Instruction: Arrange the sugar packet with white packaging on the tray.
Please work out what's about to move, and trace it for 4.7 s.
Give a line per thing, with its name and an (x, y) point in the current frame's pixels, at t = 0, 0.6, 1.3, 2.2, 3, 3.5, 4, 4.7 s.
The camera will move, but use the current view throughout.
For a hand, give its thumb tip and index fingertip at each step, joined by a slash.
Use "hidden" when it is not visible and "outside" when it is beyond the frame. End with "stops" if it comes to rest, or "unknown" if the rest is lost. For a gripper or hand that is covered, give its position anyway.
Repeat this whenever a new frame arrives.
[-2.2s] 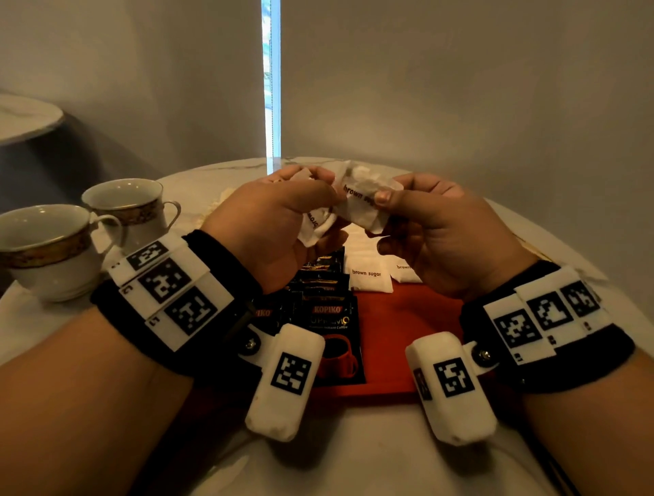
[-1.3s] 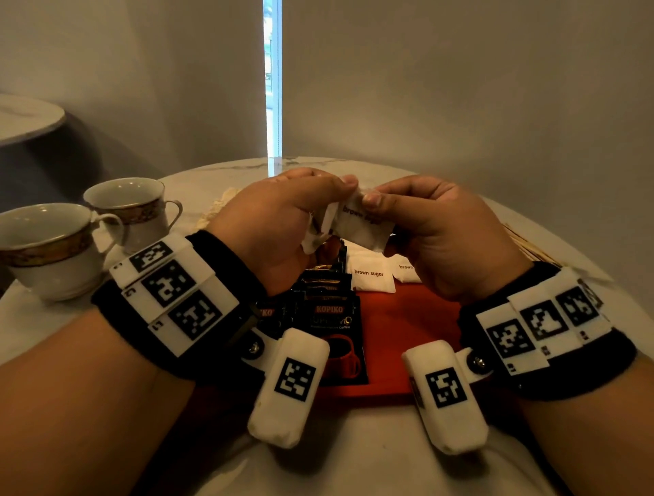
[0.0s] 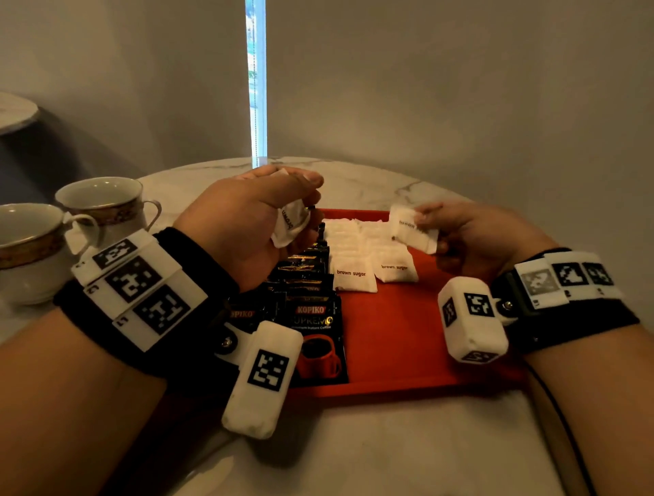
white brown sugar packet: (414, 229) (398, 274) (398, 279) (389, 281) stops
white brown sugar packet: (290, 218) (288, 225) (294, 218) (309, 196) (346, 199) (339, 215) (330, 214) (329, 217)
white brown sugar packet: hidden hidden hidden (279, 219) (295, 229) (299, 235) (288, 232) (289, 228)
left hand: (320, 177)/(321, 180) (316, 174)/(319, 176) (291, 206)/(311, 172) (309, 193)/(312, 168) (332, 198)/(330, 196) (341, 204)/(340, 195) (336, 194)/(329, 189) (328, 183)/(319, 194)
right hand: (417, 220)/(409, 214) (399, 263)/(394, 263) (399, 267)/(393, 261) (390, 237)/(392, 256) (362, 206)/(355, 200) (352, 198)/(345, 190) (352, 204)/(346, 196) (360, 193)/(354, 204)

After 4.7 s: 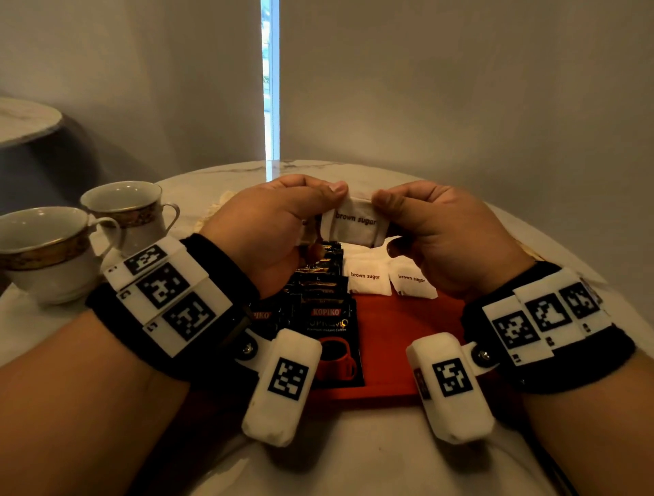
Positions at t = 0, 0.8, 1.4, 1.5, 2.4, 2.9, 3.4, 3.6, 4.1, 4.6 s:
white brown sugar packet: (356, 220) (361, 220) (389, 238) (381, 260) (369, 284) stops
white brown sugar packet: (307, 231) (305, 231) (295, 216) (296, 214) (294, 200) (319, 188) (320, 190) (323, 194) (355, 200) (353, 213)
left hand: (346, 186)/(337, 197) (343, 188)/(345, 196) (315, 185)/(335, 177) (313, 183)/(335, 175) (298, 186)/(303, 180) (318, 184)/(310, 167) (319, 185)/(311, 170) (320, 186)/(317, 165) (346, 191)/(336, 181) (351, 192)/(349, 187)
right hand: (378, 196)/(371, 207) (379, 205)/(373, 207) (394, 232)/(390, 224) (390, 252)/(383, 244) (387, 266)/(375, 263) (381, 232)/(377, 243) (362, 247)/(355, 271) (363, 244)/(355, 268) (364, 211)/(359, 207) (377, 204)/(362, 195)

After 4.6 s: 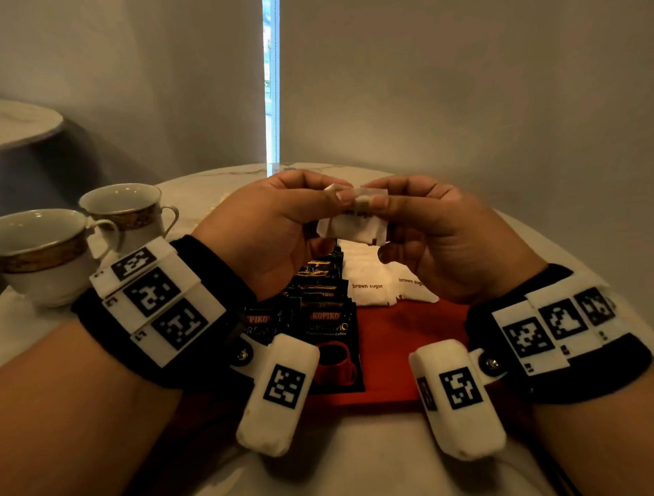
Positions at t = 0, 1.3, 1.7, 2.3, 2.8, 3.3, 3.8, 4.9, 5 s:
white brown sugar packet: (354, 215) (352, 215) (358, 216) (425, 235) (415, 281) (414, 284) (414, 283) (385, 251) (385, 251)
left hand: (351, 194)/(349, 189) (348, 181)/(337, 190) (350, 185)/(340, 191) (355, 139)/(360, 149) (338, 177)/(336, 185) (333, 178)/(331, 186) (339, 183)/(334, 191) (392, 221)/(398, 233) (422, 241)/(425, 256)
right hand: (377, 206)/(362, 198) (385, 201)/(382, 203) (379, 196)/(372, 190) (436, 228)/(434, 229) (424, 278)/(418, 273) (417, 280)/(417, 276) (416, 276)/(431, 269) (443, 238)/(455, 246) (473, 257)/(481, 258)

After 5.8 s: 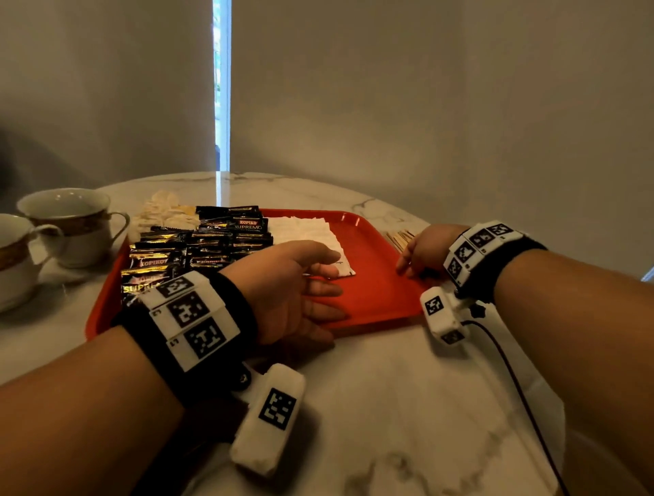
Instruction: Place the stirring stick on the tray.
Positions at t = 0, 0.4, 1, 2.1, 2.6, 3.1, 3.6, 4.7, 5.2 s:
bundle of wooden stirring sticks: (404, 243) (404, 243) (401, 241) (419, 225) (389, 201) (222, 185) (239, 192) (214, 174) (276, 214)
left hand: (342, 262)/(344, 280) (306, 225)/(311, 239) (278, 200)/(285, 213) (278, 200)/(285, 213) (273, 198)/(279, 209) (285, 185)/(291, 202) (269, 172)/(282, 192) (258, 155)/(259, 173) (329, 243)/(320, 254)
right hand: (411, 276)/(401, 275) (408, 237)/(408, 241) (397, 263)/(428, 254) (426, 242)/(437, 245) (398, 216)/(401, 219) (252, 213)/(233, 209) (255, 237)/(242, 232) (333, 163)/(255, 209) (284, 183)/(275, 198)

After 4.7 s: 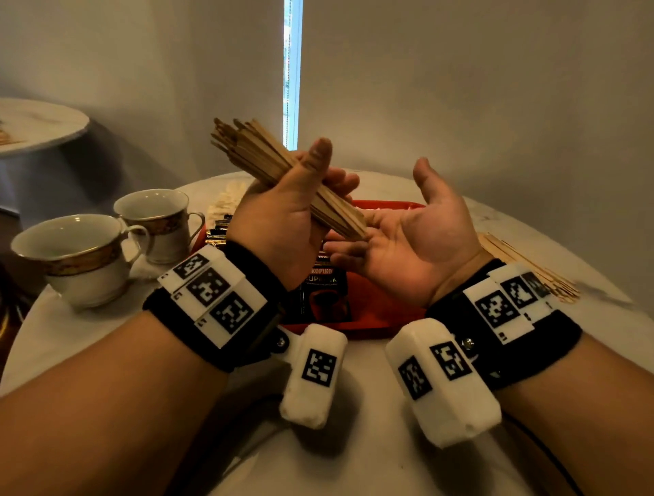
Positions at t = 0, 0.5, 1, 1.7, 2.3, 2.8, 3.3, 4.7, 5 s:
bundle of wooden stirring sticks: (292, 180) (376, 248) (380, 271) (378, 303) (382, 310) (319, 178) (313, 179) (379, 287) (382, 291)
left hand: (334, 151)/(333, 171) (412, 252)/(401, 266) (413, 274)/(408, 272) (426, 290)/(407, 299) (432, 309)/(414, 325) (357, 145)/(366, 180) (349, 145)/(350, 167) (432, 307)/(401, 309) (436, 317)/(409, 319)
right hand: (418, 156)/(326, 210) (364, 183)/(350, 199) (378, 170)/(370, 188) (365, 225)/(349, 219) (426, 160)/(332, 209) (451, 127)/(361, 184) (430, 141)/(326, 194) (409, 233)/(329, 226) (424, 153)/(331, 197)

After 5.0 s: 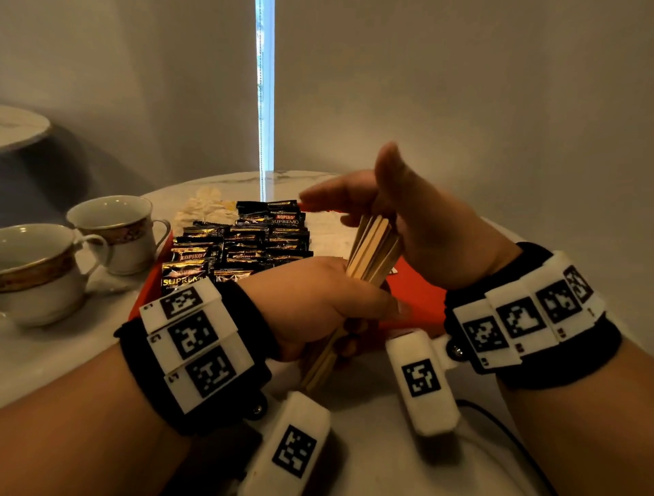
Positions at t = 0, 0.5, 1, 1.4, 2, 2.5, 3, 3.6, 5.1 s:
bundle of wooden stirring sticks: (353, 297) (341, 290) (344, 282) (342, 283) (363, 239) (375, 236) (361, 249) (342, 219) (351, 205)
left hand: (408, 321)/(380, 324) (398, 303)/(364, 306) (393, 278)/(377, 282) (392, 300)/(378, 291) (396, 260)/(384, 265) (396, 256)/(387, 268) (390, 230)/(384, 259) (235, 149)/(311, 182) (285, 141)/(302, 166)
right hand: (383, 154)/(297, 201) (358, 171)/(315, 233) (325, 189)/(325, 204) (315, 207)/(347, 209) (376, 145)/(355, 158) (420, 107)/(407, 170) (398, 119)/(404, 176) (402, 107)/(388, 160) (379, 142)/(365, 178)

